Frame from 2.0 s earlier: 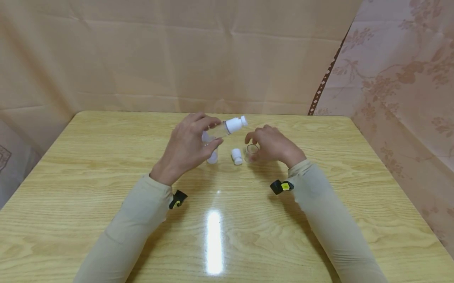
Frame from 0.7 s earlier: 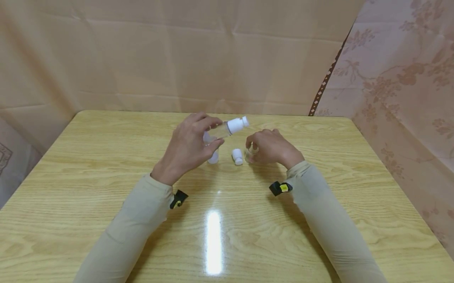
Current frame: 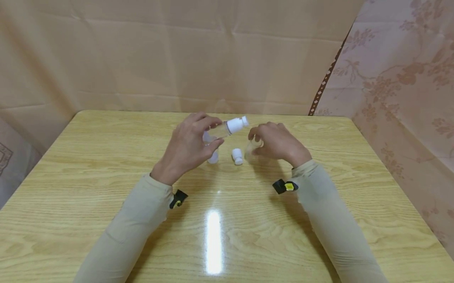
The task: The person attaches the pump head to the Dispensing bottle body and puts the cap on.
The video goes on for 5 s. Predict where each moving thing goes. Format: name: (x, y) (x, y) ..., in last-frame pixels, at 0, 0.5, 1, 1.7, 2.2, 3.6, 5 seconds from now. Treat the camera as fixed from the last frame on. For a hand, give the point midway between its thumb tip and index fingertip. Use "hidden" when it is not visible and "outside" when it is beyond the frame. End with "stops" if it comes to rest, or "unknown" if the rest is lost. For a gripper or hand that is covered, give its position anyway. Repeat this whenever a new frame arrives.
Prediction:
clear plastic cap: (253, 147) (253, 141) (250, 137) (249, 135) (250, 130) (260, 115) (247, 125)
right hand: (251, 147) (250, 141) (250, 138) (251, 135) (254, 129) (260, 116) (245, 128)

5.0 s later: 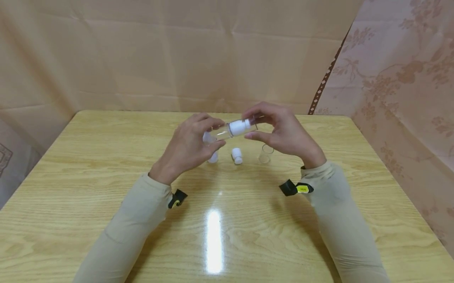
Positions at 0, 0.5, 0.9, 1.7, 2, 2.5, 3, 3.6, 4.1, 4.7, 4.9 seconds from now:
clear bottle with white pump: (224, 131) (225, 131) (224, 131) (226, 131) (227, 132) (227, 132) (227, 133) (226, 131) (223, 127) (210, 116) (206, 114)
clear plastic cap: (248, 125) (244, 127) (243, 126) (243, 127) (244, 127) (243, 128) (242, 129) (241, 128) (239, 123) (226, 108) (220, 104)
left hand: (225, 136) (226, 136) (226, 136) (226, 136) (228, 135) (227, 135) (228, 136) (226, 132) (223, 128) (213, 119) (208, 118)

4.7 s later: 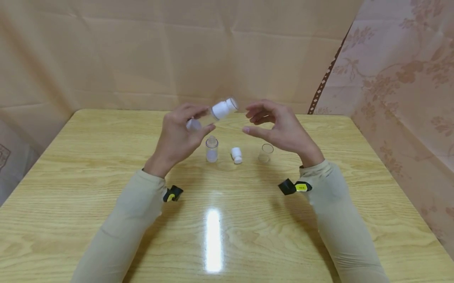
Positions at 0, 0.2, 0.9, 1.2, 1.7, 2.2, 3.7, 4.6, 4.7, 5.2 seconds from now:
clear bottle with white pump: (210, 116) (206, 114) (194, 121) (189, 125) (192, 131) (197, 133) (200, 127) stops
clear plastic cap: (226, 108) (220, 104) (197, 108) (188, 112) (188, 117) (193, 120) stops
left hand: (212, 119) (208, 118) (196, 123) (191, 124) (193, 129) (198, 132) (196, 121) (203, 110) (206, 112) (217, 126)
right hand: (246, 120) (245, 122) (243, 127) (242, 131) (241, 132) (239, 134) (241, 134) (240, 136) stops

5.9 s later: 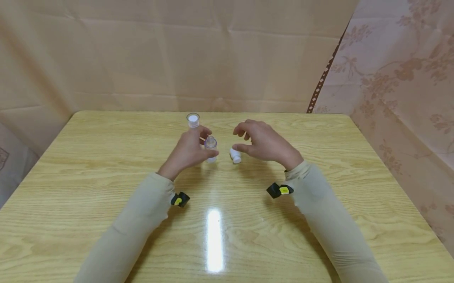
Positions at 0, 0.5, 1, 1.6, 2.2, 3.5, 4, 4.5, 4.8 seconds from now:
clear bottle body: (211, 149) (211, 149) (210, 148) (212, 143) (215, 134) stops
white pump head: (236, 156) (236, 156) (236, 156) (233, 154) (232, 152) (241, 136) (249, 127) (249, 121) (249, 120)
left hand: (215, 144) (215, 149) (214, 150) (217, 145) (221, 135) (219, 135) (218, 135) stops
right hand: (235, 143) (234, 144) (233, 145) (233, 151) (233, 154) (240, 136) (246, 128) (246, 123) (245, 122)

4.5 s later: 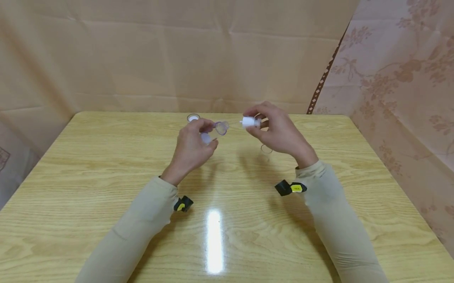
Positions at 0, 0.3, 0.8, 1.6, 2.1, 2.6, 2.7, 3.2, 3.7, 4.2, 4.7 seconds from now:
white pump head: (250, 122) (249, 121) (249, 121) (247, 122) (245, 124) (242, 126) (242, 126) (239, 128) stops
right hand: (246, 123) (245, 123) (245, 123) (245, 124) (243, 127) (240, 128) (240, 129) (237, 131) stops

